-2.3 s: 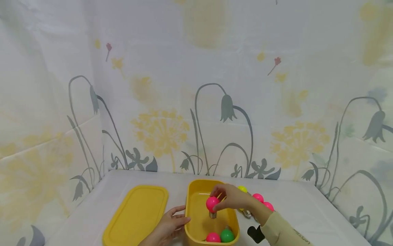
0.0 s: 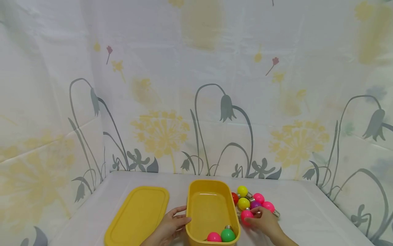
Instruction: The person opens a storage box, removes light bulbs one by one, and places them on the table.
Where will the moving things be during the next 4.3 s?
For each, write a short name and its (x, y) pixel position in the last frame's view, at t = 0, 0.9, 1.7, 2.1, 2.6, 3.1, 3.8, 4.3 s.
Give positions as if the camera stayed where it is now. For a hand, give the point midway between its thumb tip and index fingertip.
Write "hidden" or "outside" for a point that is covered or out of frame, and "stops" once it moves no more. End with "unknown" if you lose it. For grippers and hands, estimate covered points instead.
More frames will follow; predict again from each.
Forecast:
pink light bulb: (214, 238) (214, 238) (214, 238) (214, 238) (214, 238) (214, 238) (212, 236) (211, 224)
right hand: (248, 216) (250, 201) (229, 190) (214, 188) (201, 204) (209, 228) (213, 233) (213, 221)

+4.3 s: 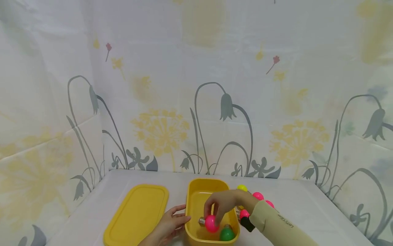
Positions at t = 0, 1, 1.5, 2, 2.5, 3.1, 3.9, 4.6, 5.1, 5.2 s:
pink light bulb: (211, 223) (222, 211) (236, 210) (248, 215) (256, 219) (258, 225) stops
right hand: (212, 220) (223, 210) (236, 208) (248, 211) (255, 218) (257, 222) (258, 217) (251, 206) (241, 204) (239, 204)

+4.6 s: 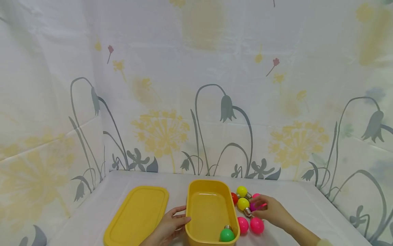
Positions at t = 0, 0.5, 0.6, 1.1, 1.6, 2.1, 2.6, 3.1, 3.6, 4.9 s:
green light bulb: (227, 235) (227, 235) (227, 235) (227, 235) (227, 235) (223, 234) (217, 229) (215, 218) (227, 207) (265, 215)
right hand: (251, 208) (241, 205) (239, 205) (227, 210) (225, 225) (220, 227) (217, 228) (216, 218) (226, 206) (262, 212)

